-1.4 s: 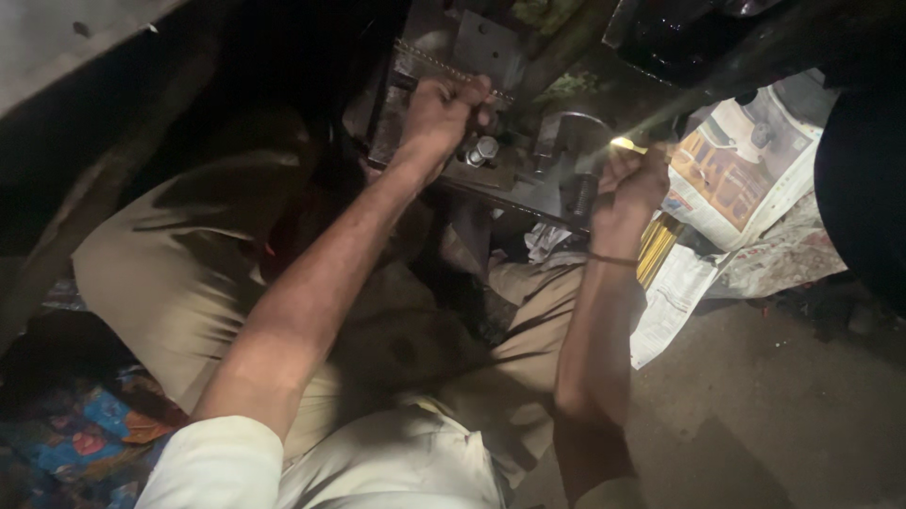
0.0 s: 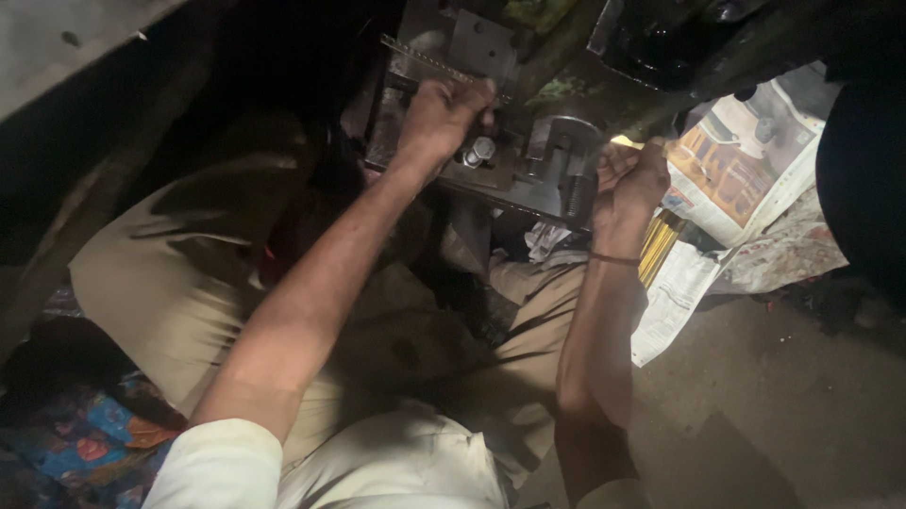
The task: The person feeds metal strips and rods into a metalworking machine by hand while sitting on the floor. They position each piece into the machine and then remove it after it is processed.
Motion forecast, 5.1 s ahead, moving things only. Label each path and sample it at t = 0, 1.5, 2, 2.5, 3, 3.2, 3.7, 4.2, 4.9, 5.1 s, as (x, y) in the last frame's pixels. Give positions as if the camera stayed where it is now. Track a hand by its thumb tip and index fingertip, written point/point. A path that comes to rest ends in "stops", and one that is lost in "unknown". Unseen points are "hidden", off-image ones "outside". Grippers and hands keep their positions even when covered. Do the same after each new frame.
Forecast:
perforated brass strip: (456, 72) (455, 72) (449, 72) (448, 71) (447, 69) (445, 70) (436, 70) (431, 68) stops
right hand: (664, 143)/(637, 143) (662, 138)/(636, 143) (654, 141)/(638, 149) (646, 138)/(642, 150) (652, 137)/(637, 146) (650, 137)/(638, 148) (639, 138)/(630, 147) (635, 131)/(622, 151) (633, 130)/(618, 152) (622, 134)/(613, 144)

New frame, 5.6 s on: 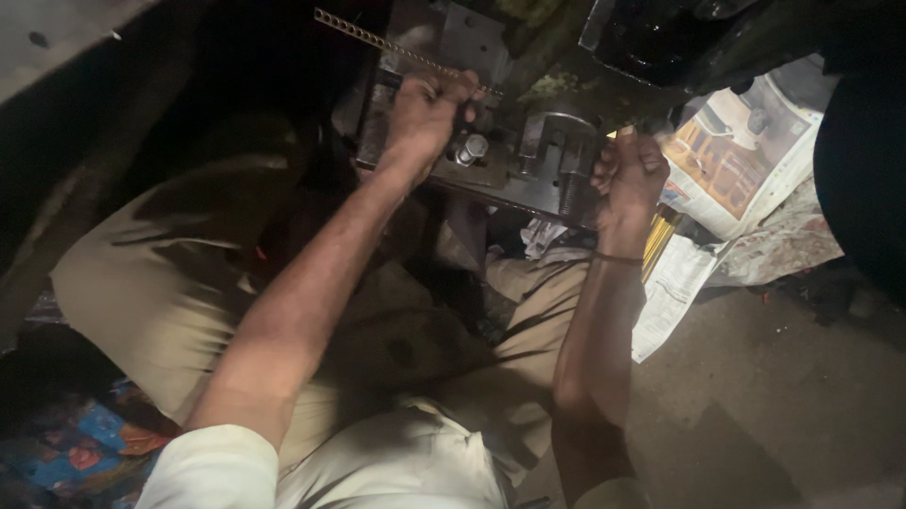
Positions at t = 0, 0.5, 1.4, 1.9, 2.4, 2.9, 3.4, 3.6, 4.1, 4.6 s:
perforated brass strip: (420, 61) (417, 58) (412, 59) (414, 56) (407, 56) (392, 57) (384, 53) (385, 55) (378, 54) (367, 53)
left hand: (472, 80)/(478, 96) (479, 82)/(484, 102) (476, 82)/(481, 96) (476, 77)/(480, 95) (486, 87)/(487, 113) (481, 88)/(485, 102) (474, 90)/(469, 108) stops
right hand: (628, 126)/(621, 144) (622, 126)/(622, 150) (621, 131)/(617, 143) (612, 141)/(622, 148) (606, 143)/(611, 145) (601, 144)/(598, 144) (588, 143)/(587, 140) (585, 147)/(581, 146) (579, 144)/(579, 142) (574, 145)/(575, 148)

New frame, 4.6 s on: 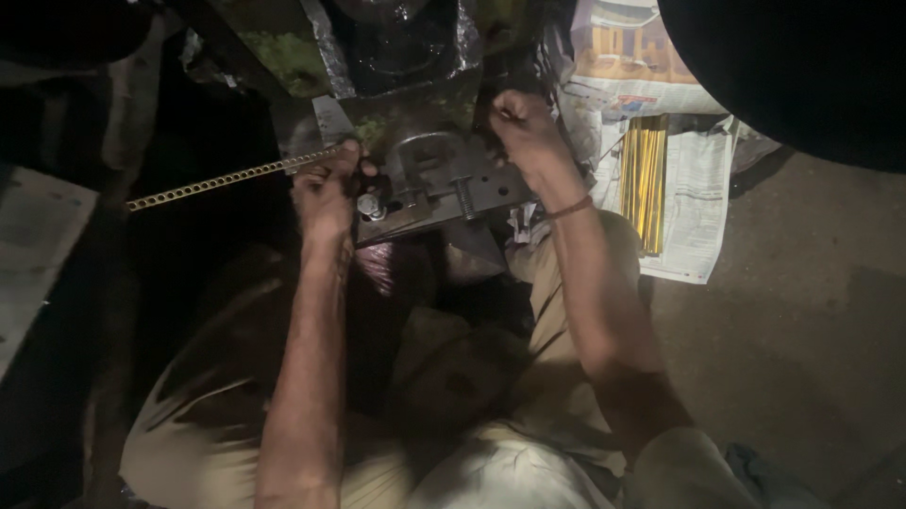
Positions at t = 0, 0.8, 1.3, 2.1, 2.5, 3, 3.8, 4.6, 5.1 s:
perforated brass strip: (252, 173) (250, 172) (242, 177) (236, 174) (235, 178) (231, 178) (214, 177) (229, 164) (228, 165)
left hand: (353, 145)/(363, 154) (362, 140)/(376, 157) (359, 144)/(368, 149) (357, 150)/(363, 155) (362, 148)/(373, 151) (363, 143)/(371, 154) (345, 139)/(357, 154) (319, 142)/(294, 153) (321, 139)/(285, 149)
right hand: (491, 117)/(491, 120) (489, 118)/(486, 124) (484, 115)/(476, 116) (483, 117)/(485, 121) (482, 120)/(481, 121) (480, 109)/(480, 120) (467, 119)/(469, 118) (634, 246)/(640, 243) (648, 241)/(650, 243)

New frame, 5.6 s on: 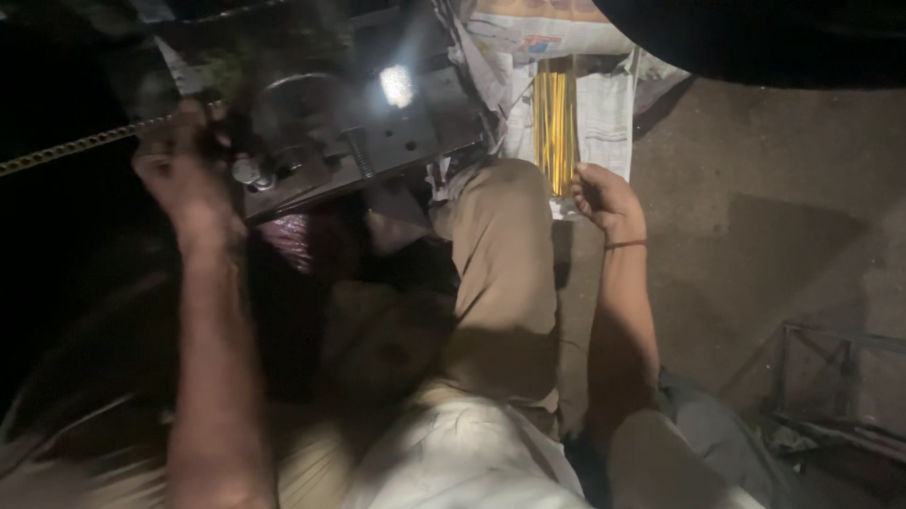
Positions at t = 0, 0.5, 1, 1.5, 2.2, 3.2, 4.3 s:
perforated brass strip: (71, 147) (43, 163) (51, 168) (68, 163) (23, 174) outside hidden
plain flat brass strip: (575, 124) (564, 128) (566, 85) (568, 88) (569, 83) (523, 133) (527, 80)
left hand: (196, 110)/(163, 130) (192, 113)/(165, 136) (192, 117)/(217, 124) (187, 117)/(220, 124) (158, 124)/(193, 134) outside (305, 311)/(324, 325)
right hand: (583, 167)/(579, 172) (570, 208)/(579, 211) (498, 102)/(501, 91) (480, 117)/(478, 105) (480, 111)/(479, 99) (448, 173)/(452, 155) (434, 79)/(425, 69)

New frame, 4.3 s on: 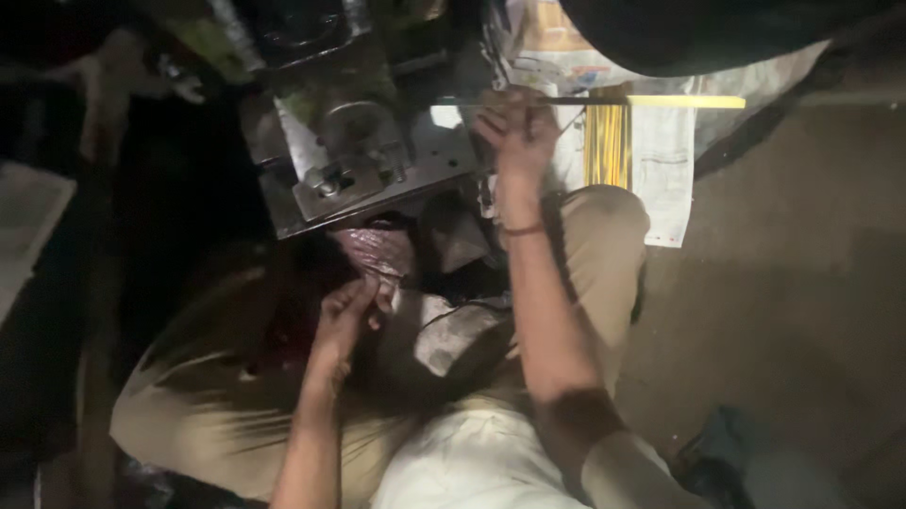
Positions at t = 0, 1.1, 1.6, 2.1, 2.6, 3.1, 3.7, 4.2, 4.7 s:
plain flat brass strip: (602, 100) (535, 90) (526, 41) (536, 34) (537, 52) (555, 54) (569, 51) (562, 49) (569, 50)
left hand: (374, 281)/(387, 298) (385, 289)/(395, 300) (419, 294)/(428, 303) (427, 303)/(436, 299) (429, 297)/(438, 296) (430, 299)/(435, 304) (435, 298)/(435, 301) stops
right hand: (515, 93)/(509, 86) (496, 87)/(491, 85) (492, 45)/(483, 55) (499, 41)/(487, 49) (499, 62)/(493, 63) (507, 65)/(508, 60) (520, 60)/(518, 62) (523, 46)/(511, 62) (518, 51)/(507, 63)

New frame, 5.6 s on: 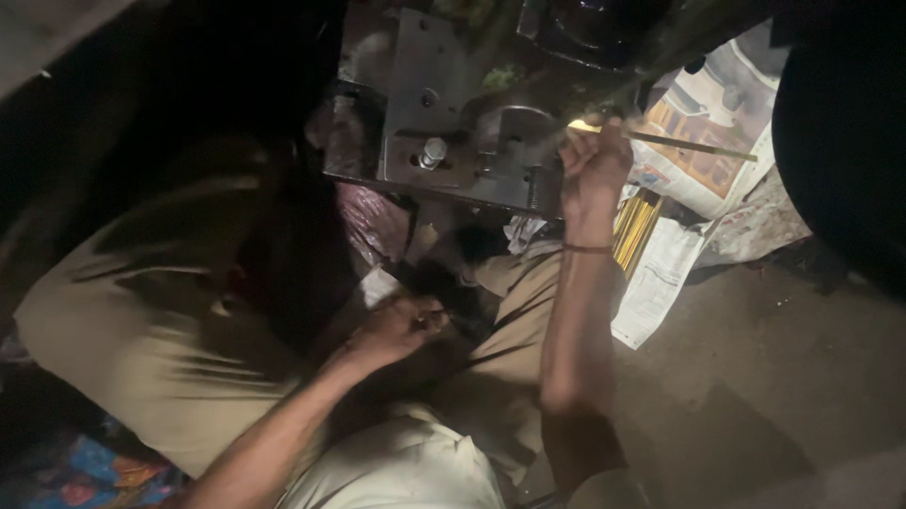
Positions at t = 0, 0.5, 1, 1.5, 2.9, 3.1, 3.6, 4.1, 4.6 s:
left hand: (443, 321)/(441, 315) (448, 325)/(443, 318) (444, 330)/(444, 319) (447, 333)/(447, 328) (438, 332)/(438, 328) (373, 217)/(387, 214) (457, 84)/(438, 89) (462, 98)/(458, 100) (458, 99)/(456, 103)
right hand: (618, 121)/(603, 121) (635, 116)/(608, 120) (645, 124)/(623, 119) (639, 126)/(617, 124) (652, 122)/(630, 118) (653, 125)/(630, 125) (653, 130)/(627, 129) stops

